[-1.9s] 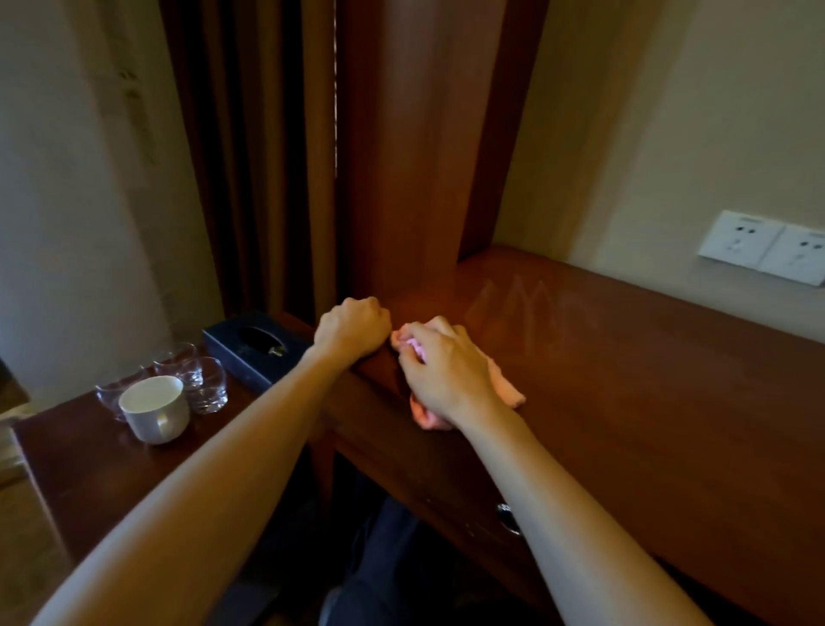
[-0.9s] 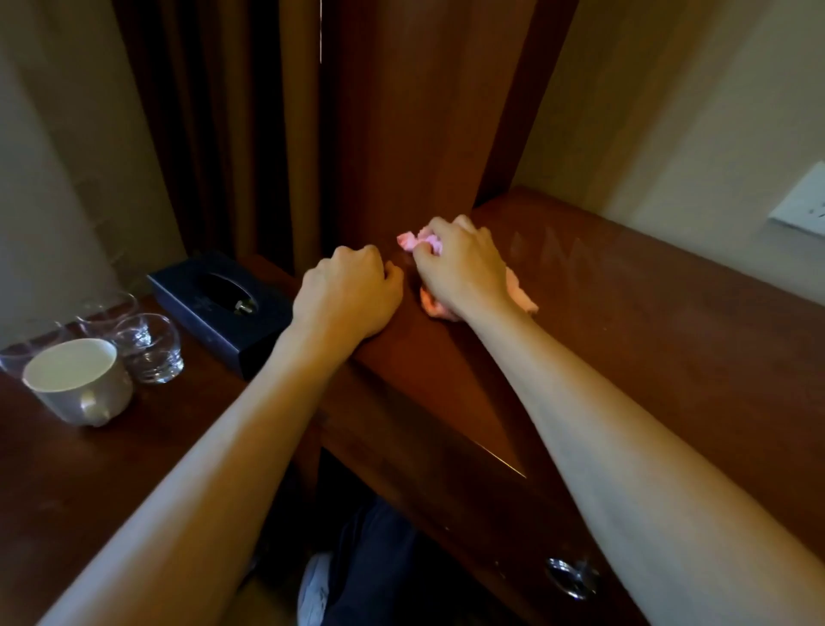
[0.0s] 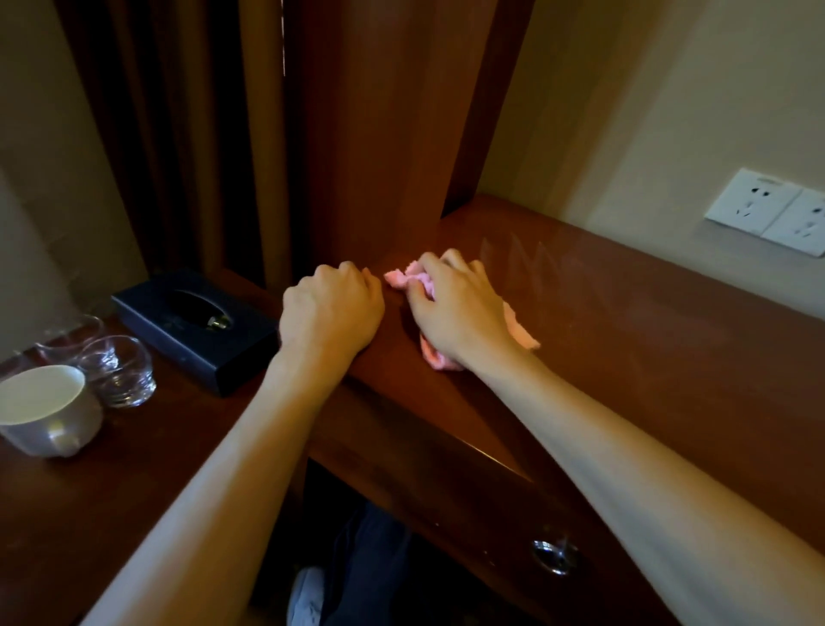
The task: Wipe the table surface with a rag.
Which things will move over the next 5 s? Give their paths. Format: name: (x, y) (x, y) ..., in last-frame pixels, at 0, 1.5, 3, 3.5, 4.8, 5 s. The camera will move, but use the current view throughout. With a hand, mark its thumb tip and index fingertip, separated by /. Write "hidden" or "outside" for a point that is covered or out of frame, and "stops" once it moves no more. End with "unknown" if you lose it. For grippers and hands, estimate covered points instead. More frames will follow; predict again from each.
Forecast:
pink rag: (450, 319) (465, 390) (479, 369) (448, 261) (469, 259) (473, 277)
left hand: (366, 261)/(348, 282) (365, 277)/(352, 301) (414, 296)/(406, 262) (407, 289)/(403, 263) (439, 295)/(429, 270) (439, 298)/(429, 272)
right hand: (411, 279)/(408, 274) (419, 345)/(412, 337) (435, 325)/(422, 302) (419, 229)/(419, 223) (445, 227)/(451, 221) (450, 245)/(452, 237)

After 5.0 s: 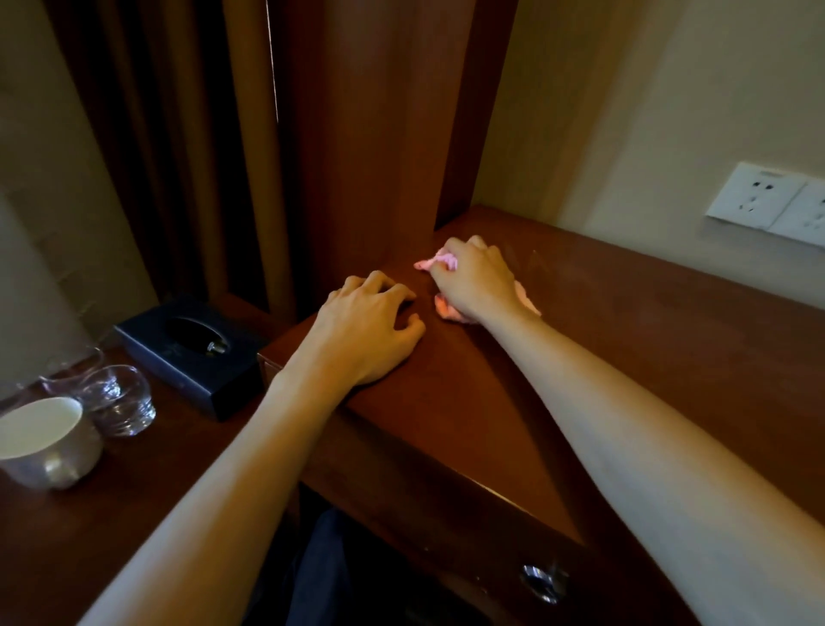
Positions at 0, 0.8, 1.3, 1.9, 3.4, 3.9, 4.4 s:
pink rag: (464, 289) (475, 283) (481, 315) (494, 339) (470, 285) (471, 290) (540, 424)
right hand: (437, 258)/(441, 250) (447, 254)/(451, 251) (451, 282)/(450, 279) (454, 300)/(454, 294) (443, 253)/(444, 250) (442, 263)/(447, 254) (490, 372)/(481, 361)

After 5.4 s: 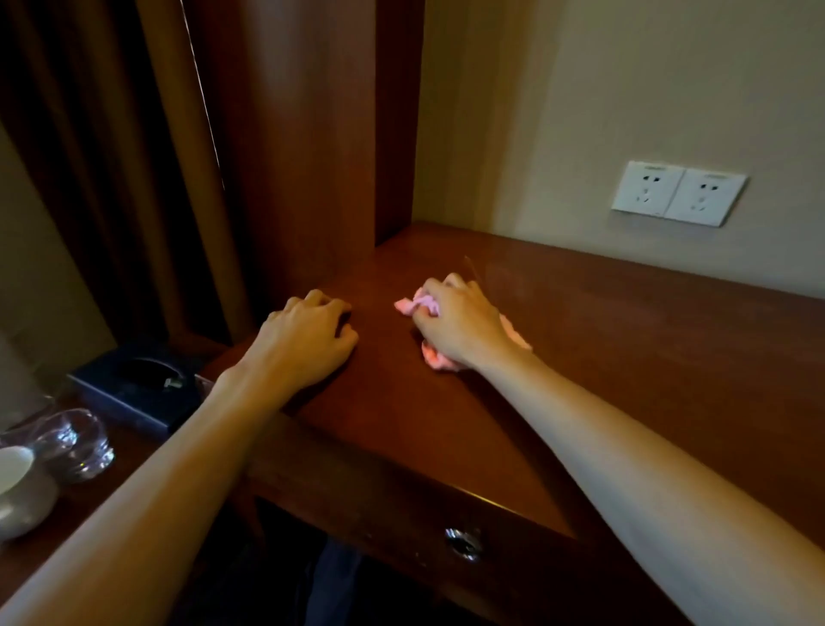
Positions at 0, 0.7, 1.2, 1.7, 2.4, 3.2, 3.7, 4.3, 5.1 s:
pink rag: (451, 333) (463, 345) (457, 318) (495, 416) (466, 318) (463, 278) (443, 255) (428, 248) (431, 254)
left hand: (355, 324)/(350, 300) (419, 351)/(409, 320) (419, 349)/(410, 323) (415, 352)/(407, 324) (418, 350)/(410, 323) (427, 288)/(420, 267) (428, 284)/(422, 261) (427, 280)/(421, 256) (423, 280)/(417, 258)
right hand: (417, 302)/(417, 296) (425, 310)/(426, 312) (428, 290)/(429, 285) (448, 380)/(439, 375) (432, 291)/(432, 297) (436, 253)/(438, 257) (420, 239)/(422, 241) (405, 231)/(406, 223) (408, 240)/(409, 240)

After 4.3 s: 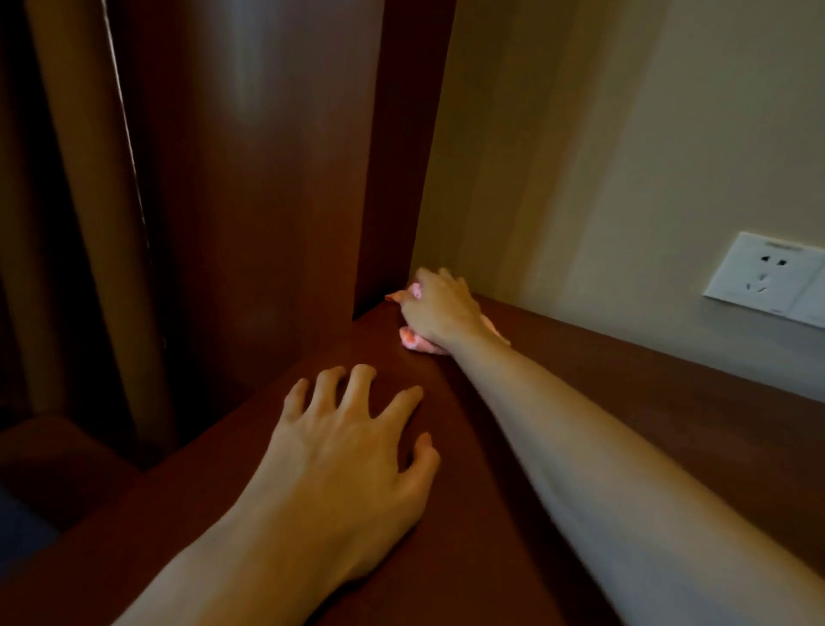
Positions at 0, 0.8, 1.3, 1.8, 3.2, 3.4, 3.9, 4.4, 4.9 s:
pink rag: (432, 324) (439, 340) (526, 498) (484, 328) (529, 380) (540, 427) (546, 411) outside outside
left hand: (443, 423)/(431, 362) (435, 423)/(422, 364) (436, 431)/(422, 375) (437, 420)/(426, 363) (434, 432)/(422, 380) (433, 433)/(421, 380) (488, 478)/(467, 406) (529, 501)/(484, 425) outside
right hand: (401, 297)/(402, 284) (405, 315)/(407, 314) (460, 412)/(454, 419) (462, 292)/(460, 300) (500, 339)/(507, 332) (503, 378)/(498, 369) (510, 363)/(507, 357) (565, 555)/(558, 532) outside

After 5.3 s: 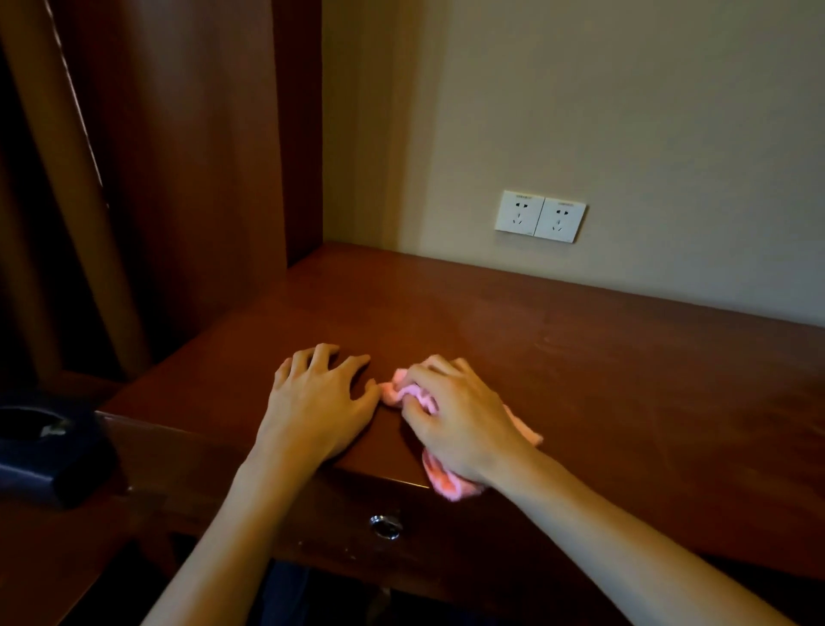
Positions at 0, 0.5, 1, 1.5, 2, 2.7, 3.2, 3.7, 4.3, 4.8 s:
pink rag: (449, 432) (444, 424) (449, 411) (478, 431) (507, 453) (481, 384) (440, 291) (461, 344) (426, 284) (427, 287)
left hand: (377, 375)/(365, 346) (377, 375)/(366, 345) (376, 376)/(366, 345) (377, 378)/(367, 348) (378, 380)/(367, 349) (431, 331)/(417, 307) (425, 321)/(415, 300) stops
right hand: (405, 392)/(395, 382) (398, 383)/(398, 378) (408, 376)/(404, 366) (439, 396)/(429, 381) (465, 413)/(455, 400) (448, 365)/(449, 352) (417, 274)/(430, 276) (432, 329)/(445, 330) (412, 265)/(419, 267) (411, 275)/(416, 274)

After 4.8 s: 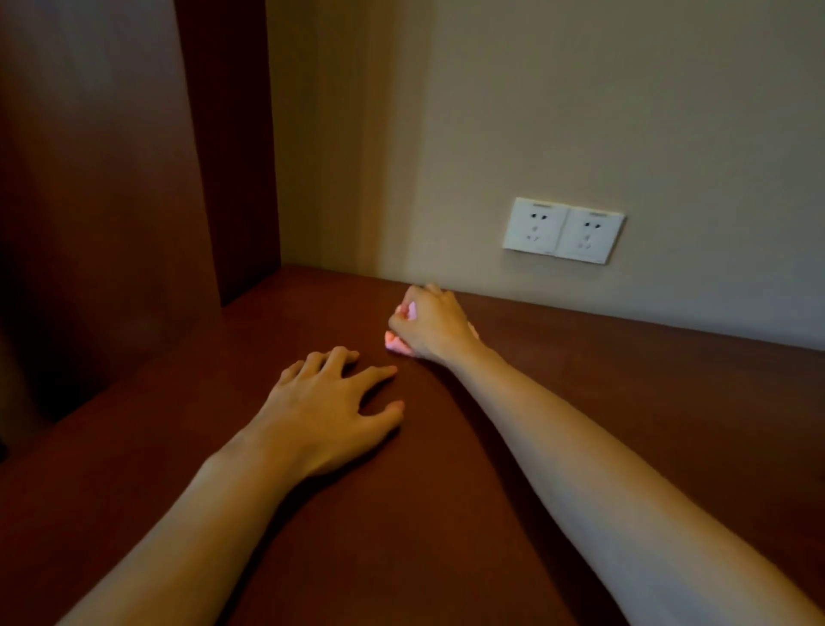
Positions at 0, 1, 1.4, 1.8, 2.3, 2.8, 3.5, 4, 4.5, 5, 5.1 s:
pink rag: (416, 332) (410, 295) (443, 347) (469, 391) (452, 300) (500, 448) (497, 381) (541, 491) (584, 574) (556, 481) (604, 576)
left hand: (411, 400)/(398, 358) (404, 395)/(381, 346) (407, 398)/(381, 353) (403, 401)/(378, 355) (401, 397)/(384, 348) (407, 400)/(379, 359) (467, 470)/(448, 412) (466, 474)/(446, 413) stops
right hand: (394, 315)/(401, 313) (390, 282)/(403, 277) (420, 325)/(423, 322) (439, 367)/(446, 367) (435, 287)/(441, 290) (467, 424)/(475, 422) (470, 357)/(480, 354) (499, 452)/(513, 459) (531, 528)/(540, 534) (521, 446)/(530, 451) (549, 532)/(558, 538)

